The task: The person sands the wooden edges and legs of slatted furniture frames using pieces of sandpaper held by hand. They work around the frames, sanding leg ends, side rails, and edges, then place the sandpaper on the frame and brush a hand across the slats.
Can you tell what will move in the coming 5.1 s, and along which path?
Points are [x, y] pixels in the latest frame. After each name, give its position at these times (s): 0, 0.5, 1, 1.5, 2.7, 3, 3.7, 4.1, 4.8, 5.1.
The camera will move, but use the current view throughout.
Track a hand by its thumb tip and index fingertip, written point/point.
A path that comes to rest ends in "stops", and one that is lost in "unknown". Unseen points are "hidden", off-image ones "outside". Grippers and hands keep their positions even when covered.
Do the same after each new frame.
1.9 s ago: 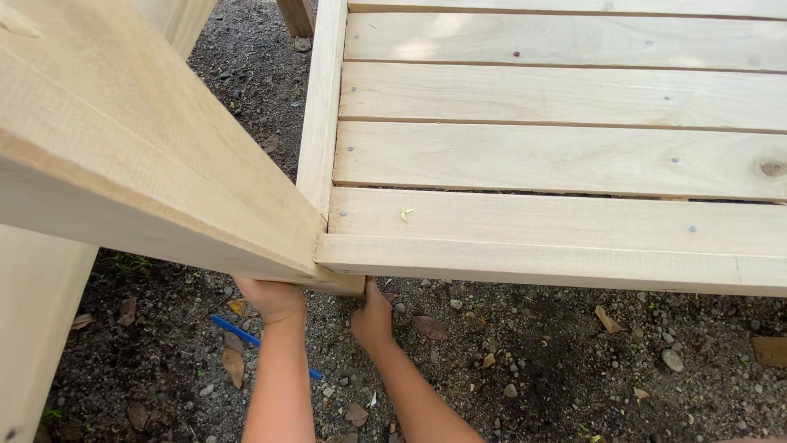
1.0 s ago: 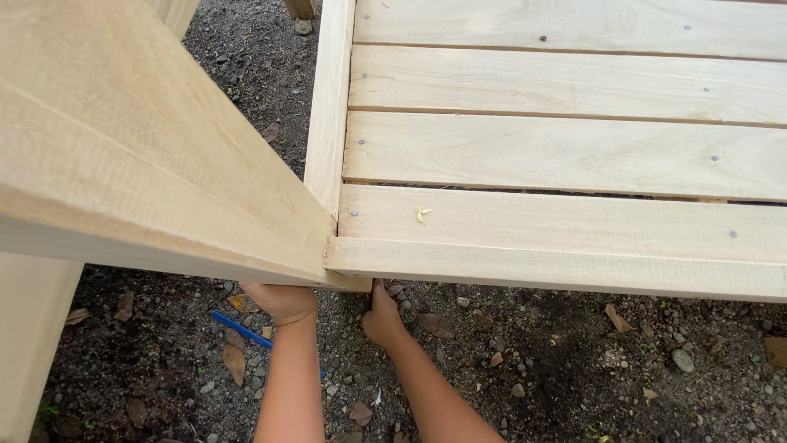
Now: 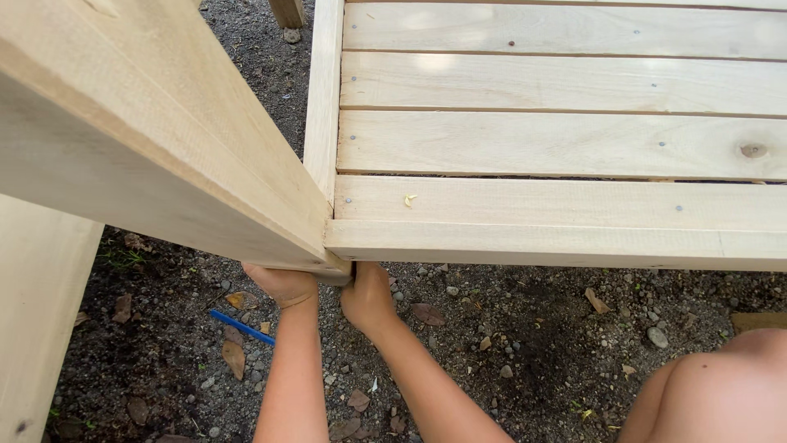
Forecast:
left hand: [261, 242]/[261, 224] [267, 236]/[262, 225] [278, 239]/[281, 223] [278, 235]/[289, 223] [271, 238]/[276, 224] [265, 241]/[272, 223] [261, 250]/[269, 229] [271, 246]/[269, 227] [258, 243]/[260, 228] [256, 249]/[262, 226]
right hand: [354, 294]/[345, 266] [353, 303]/[346, 262] [356, 301]/[354, 262] [366, 301]/[358, 271] [362, 306]/[357, 267] [360, 309]/[356, 275] [367, 306]/[363, 284] [368, 292]/[361, 265] [367, 283]/[357, 260] [369, 280]/[358, 256]

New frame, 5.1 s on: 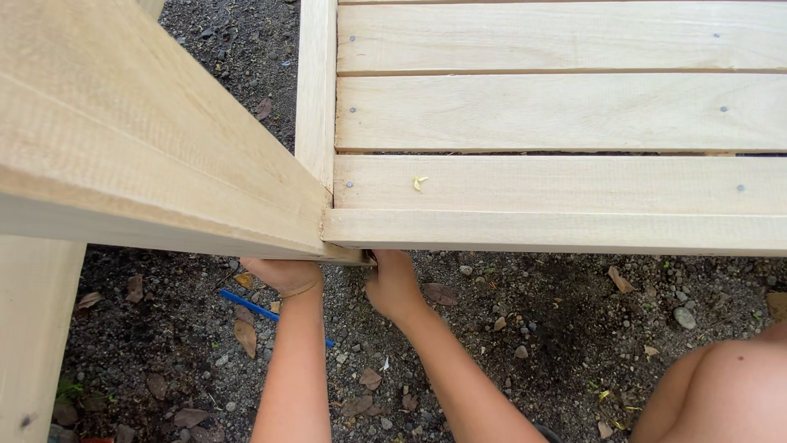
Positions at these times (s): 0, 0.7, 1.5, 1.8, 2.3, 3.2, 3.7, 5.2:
black and tan sandpaper piece: [370, 258] [373, 257] [372, 261] [334, 256] [271, 249] [360, 300] [389, 246] hidden
left hand: [259, 236]/[265, 211] [266, 228]/[262, 208] [247, 243]/[253, 213] [274, 225]/[272, 208] [270, 241]/[276, 237] [325, 295]/[330, 294] [258, 229]/[269, 215] [236, 244]/[256, 206]
right hand: [379, 263]/[367, 239] [377, 273]/[366, 245] [332, 314]/[354, 260] [316, 307]/[312, 281] [346, 255]/[384, 237] [357, 259]/[382, 233] [382, 244]/[382, 236] [376, 275]/[373, 234]

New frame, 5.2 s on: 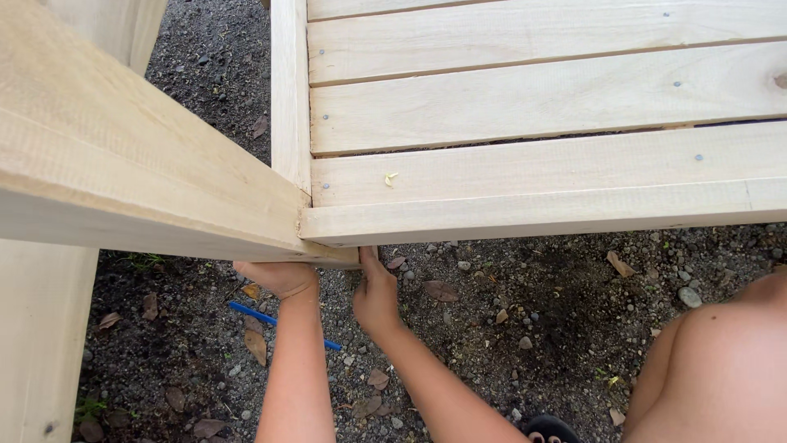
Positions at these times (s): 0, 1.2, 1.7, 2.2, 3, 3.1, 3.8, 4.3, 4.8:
left hand: [231, 250]/[249, 213] [245, 268]/[225, 243] [268, 237]/[270, 226] [283, 232]/[272, 220] [277, 225]/[265, 214] [268, 234]/[260, 218] [272, 223]/[268, 210] [273, 225]/[265, 212] [279, 227]/[262, 216]
right hand: [371, 272]/[364, 232] [372, 293]/[363, 265] [375, 283]/[365, 253] [382, 283]/[368, 259] [374, 271]/[358, 248] [376, 267]/[361, 250] [376, 268]/[363, 255] [375, 246]/[371, 236] [375, 265]/[361, 243]

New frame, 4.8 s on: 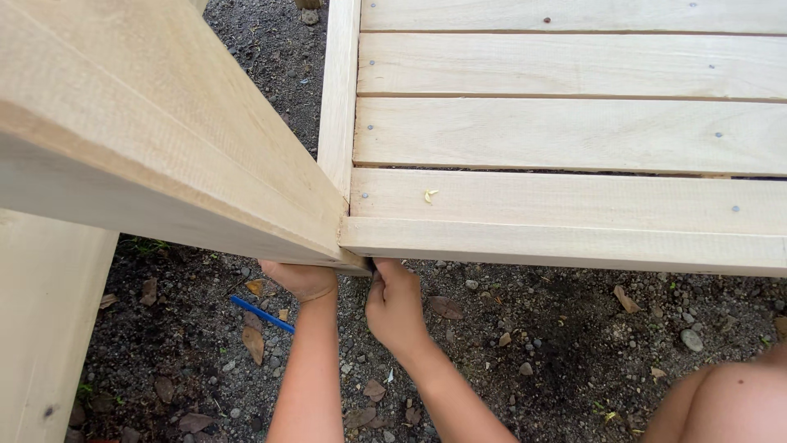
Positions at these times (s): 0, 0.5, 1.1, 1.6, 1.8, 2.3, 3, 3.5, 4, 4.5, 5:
black and tan sandpaper piece: [374, 271] [381, 277] [382, 269] [383, 280] [377, 268] [384, 273] [381, 288] [453, 126] outside outside outside
left hand: [297, 231]/[281, 218] [285, 233]/[278, 216] [269, 243]/[274, 219] [285, 229]/[279, 214] [289, 227]/[277, 214] [288, 236]/[285, 220] [292, 196]/[306, 192] [201, 116]/[249, 80] [208, 108]/[265, 72] [114, 14]/outside [107, 25]/outside
right hand: [383, 278]/[372, 254] [373, 298]/[376, 251] [370, 317]/[376, 264] [370, 310]/[373, 261] [379, 300]/[381, 253] [388, 282]/[379, 264] [390, 280]/[357, 248] [456, 163]/[450, 66] [318, 179]/outside [301, 118]/outside [280, 158]/outside

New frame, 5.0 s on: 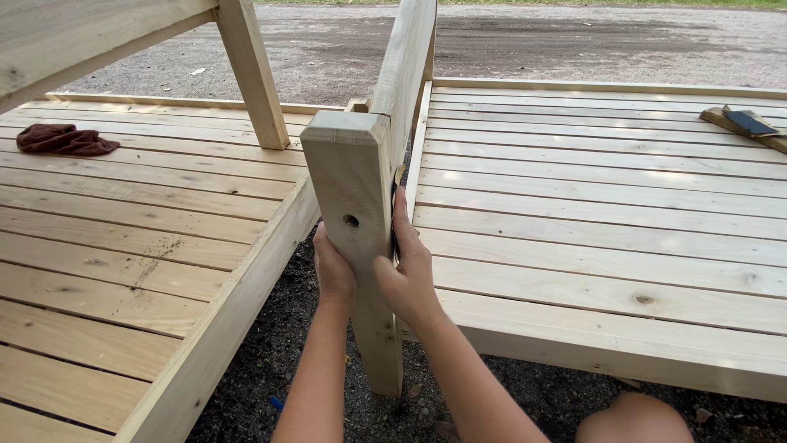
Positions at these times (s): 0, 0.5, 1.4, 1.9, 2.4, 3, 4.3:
black and tan sandpaper piece: [397, 187] [393, 245] [402, 277] [405, 285] [438, 301] [352, 287] [307, 146]
left hand: [319, 224]/[348, 208] [317, 225]/[349, 214] [312, 225]/[337, 211] [314, 226]/[343, 213] [318, 223]/[350, 212] [308, 283]/[336, 276] [304, 162]/[340, 174]
right hand: [386, 277]/[403, 205] [383, 303]/[395, 215] [364, 312]/[401, 248] [367, 341]/[397, 275] [441, 349]/[436, 304] [392, 300]/[384, 296] [366, 124]/[349, 100]

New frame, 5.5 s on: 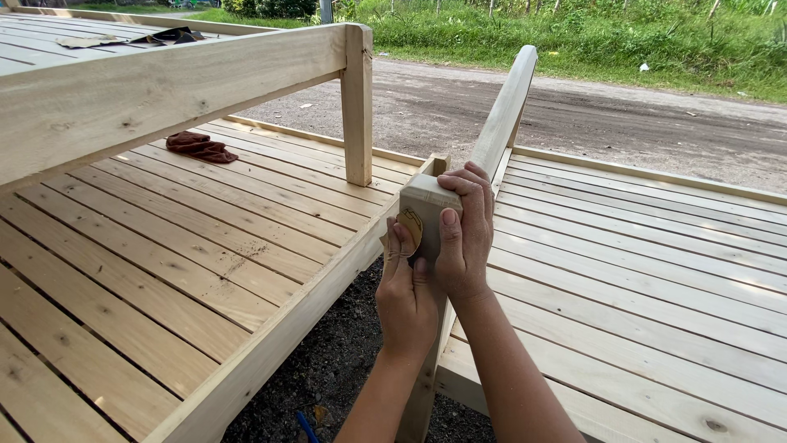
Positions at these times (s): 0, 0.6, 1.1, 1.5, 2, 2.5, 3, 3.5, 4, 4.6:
black and tan sandpaper piece: [407, 231] [413, 197] [392, 297] [412, 212] [434, 279] [422, 310] [424, 257] [434, 298] [417, 328] [430, 311]
left hand: [419, 241]/[397, 203] [423, 228]/[405, 190] [391, 304]/[416, 306] [408, 237]/[428, 256] [427, 305]/[447, 321] [433, 337]/[422, 309] [416, 286]/[425, 267] [418, 331]/[434, 328] [408, 349]/[426, 369] [419, 346]/[432, 329]
right hand: [451, 207]/[442, 180] [457, 211]/[439, 183] [460, 206]/[444, 176] [436, 253]/[486, 210] [465, 318]/[468, 293] [484, 310]/[482, 291] [472, 308]/[468, 278] [464, 316]/[472, 289] [455, 321]/[467, 293] [468, 316]/[477, 284]

